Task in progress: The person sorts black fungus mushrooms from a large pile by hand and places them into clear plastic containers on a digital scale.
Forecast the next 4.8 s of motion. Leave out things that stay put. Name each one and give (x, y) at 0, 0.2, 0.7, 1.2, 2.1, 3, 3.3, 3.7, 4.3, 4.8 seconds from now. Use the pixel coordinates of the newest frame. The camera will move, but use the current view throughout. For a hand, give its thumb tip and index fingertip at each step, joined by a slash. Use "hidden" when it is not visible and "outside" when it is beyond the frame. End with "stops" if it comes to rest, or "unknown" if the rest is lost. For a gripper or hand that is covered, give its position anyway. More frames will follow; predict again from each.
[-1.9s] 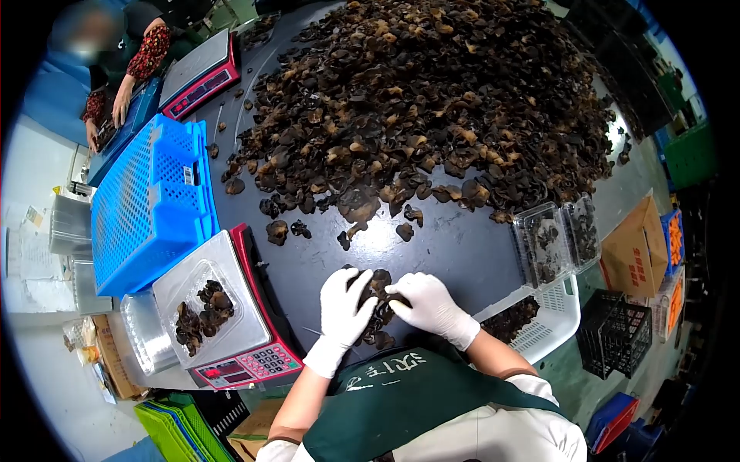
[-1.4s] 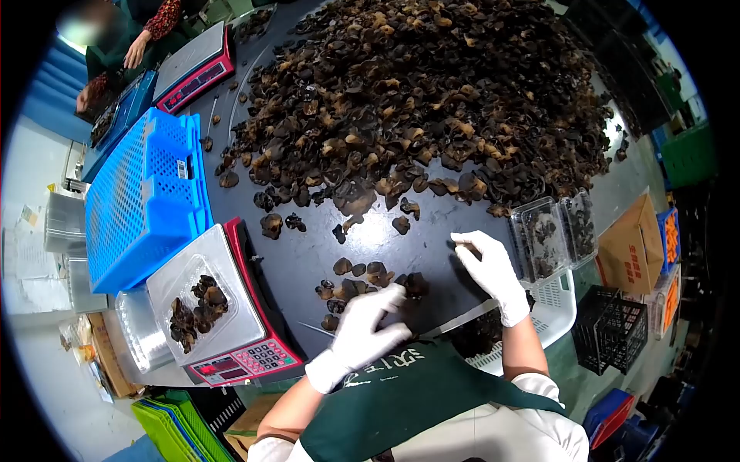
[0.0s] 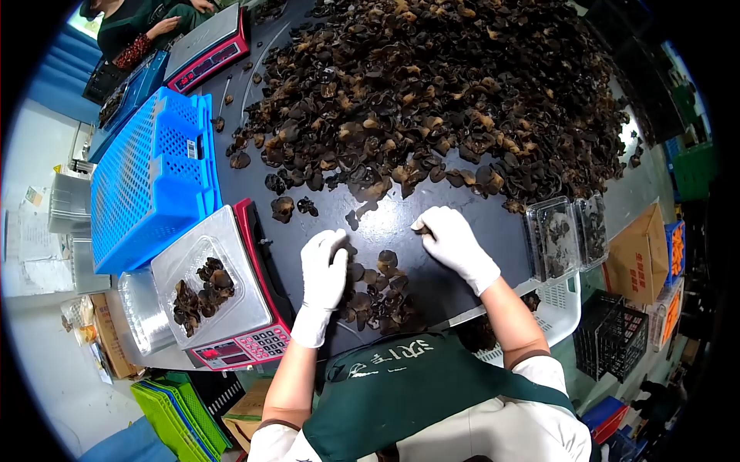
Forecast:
handful of black fungus: (377, 295) (377, 301) (372, 295) (363, 299) (379, 299) (367, 302) (370, 302) (372, 300) (382, 303) (394, 306)
left hand: (343, 254)/(344, 236) (353, 271)/(356, 253) (366, 348)/(336, 299) (370, 341)/(324, 295) (344, 285)/(346, 273) (346, 302)/(345, 297) (350, 296)/(341, 294) (345, 282)/(336, 259) (361, 305)/(332, 261) (390, 340)/(357, 288)
right hand: (428, 232)/(421, 228) (390, 280)/(377, 267) (432, 324)/(421, 276) (377, 287)/(372, 281) (432, 286)/(428, 282) (375, 314)/(361, 275) (390, 315)/(378, 274) (403, 303)/(395, 270) (437, 311)/(425, 259) (434, 328)/(410, 274)

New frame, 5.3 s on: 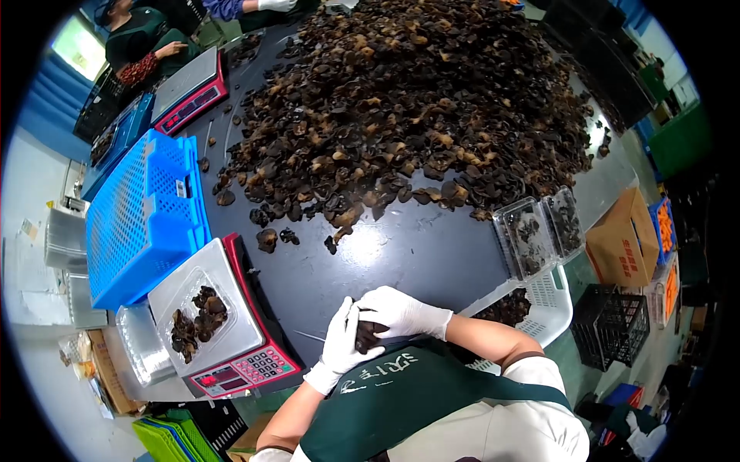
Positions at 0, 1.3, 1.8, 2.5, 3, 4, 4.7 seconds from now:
clear plastic container: (198, 319) (198, 319) (198, 319) (198, 319) (198, 319) (150, 253) (107, 220)
handful of black fungus: (369, 333) (186, 319) (183, 326) (195, 319) (195, 319) (146, 251) (107, 218)
left hand: (378, 347)/(357, 303) (173, 323)/(157, 316) (155, 329)/(157, 314) (185, 333)/(156, 316) (157, 356)/(153, 343) (140, 296)/(137, 289) (147, 222)/(143, 215)
right hand: (373, 332)/(359, 318) (180, 316)/(178, 308) (187, 336)/(157, 294) (243, 236)/(233, 225) (277, 256)/(274, 254) (163, 227)/(164, 213) (285, 217)/(281, 212)

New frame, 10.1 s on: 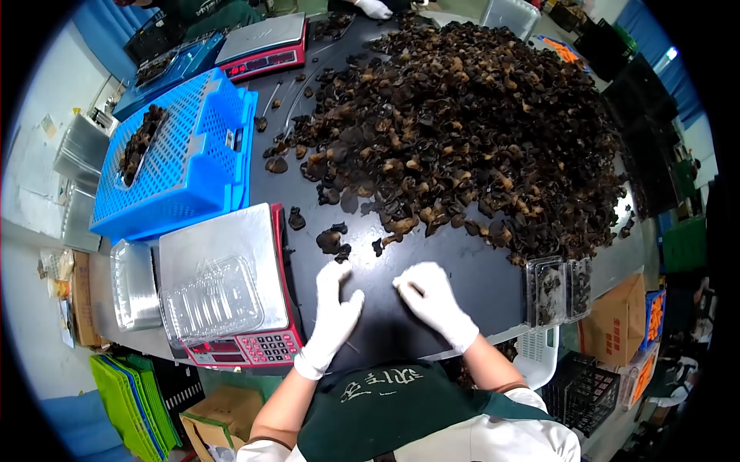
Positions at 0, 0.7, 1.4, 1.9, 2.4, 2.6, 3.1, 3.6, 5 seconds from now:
handful of black fungus: hidden (398, 257) (375, 303) (360, 311) (371, 311) (374, 308) (374, 308) (374, 308) (390, 304)
left hand: (357, 295)/(347, 268) (366, 279)/(369, 264) (360, 328)/(348, 304) (359, 326)/(346, 302) (356, 326)/(347, 303) (358, 327)/(349, 303) (357, 326)/(346, 304) (341, 314)/(335, 292) (379, 303)/(377, 274)
right hand: (401, 288)/(402, 287) (405, 303)/(401, 281) (391, 254)/(384, 247) (378, 218)/(374, 215) (478, 348)/(466, 345) (468, 332)/(469, 329) (373, 242)/(364, 222) (408, 256)/(404, 248) (443, 329)/(445, 336)

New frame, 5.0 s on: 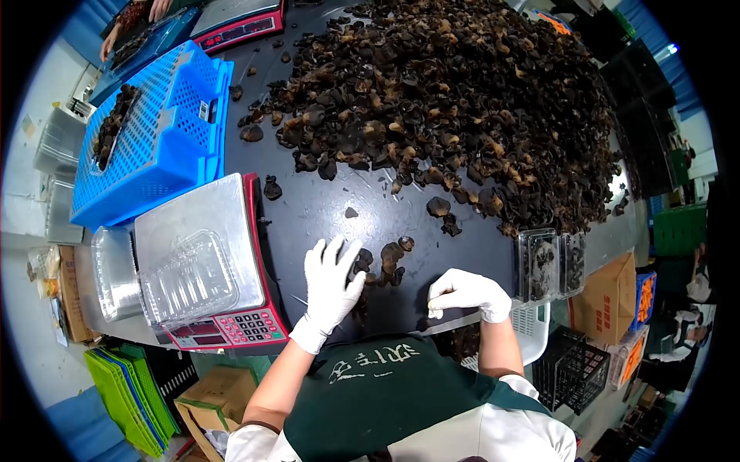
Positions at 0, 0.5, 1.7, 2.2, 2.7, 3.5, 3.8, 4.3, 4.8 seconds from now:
handful of black fungus: (372, 277) (368, 285) (336, 294) (352, 290) (337, 300) hidden hidden (364, 288) (367, 307)
left hand: (361, 276)/(358, 244) (351, 280)/(344, 254) (312, 310)/(299, 281) (316, 316)/(303, 281) (309, 295)/(310, 269) (349, 233)/(348, 215) (355, 223)/(356, 213) (366, 263)/(380, 264) (360, 271)/(381, 277)
right hand: (430, 304)/(433, 311) (410, 249)/(410, 241) (341, 293)/(331, 271) (424, 291)/(423, 267) (353, 318)/(346, 296) (396, 273)/(403, 269) (444, 213)/(449, 198) (459, 210)/(456, 205) (363, 308)/(363, 266)

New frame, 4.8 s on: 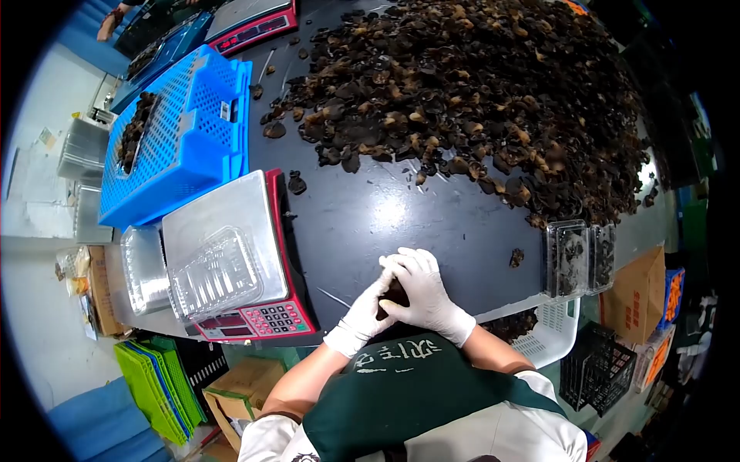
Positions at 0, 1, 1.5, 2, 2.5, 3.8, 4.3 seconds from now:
handful of black fungus: (391, 300) (222, 272) stops
few black fungus pieces: hidden hidden hidden hidden (384, 278) (388, 288) (384, 296)
left hand: (383, 264)/(405, 270) (229, 267)/(212, 250) (341, 252)/(328, 216) (332, 216)/(332, 201) (385, 284)/(388, 261) (374, 283)/(387, 262) (372, 283)/(392, 263)
right hand: (385, 302)/(385, 259) (402, 299)/(395, 285) (372, 329)/(360, 324) (503, 254)/(502, 241) (400, 267)/(384, 251) (437, 271)/(417, 252) (408, 277)/(406, 278)

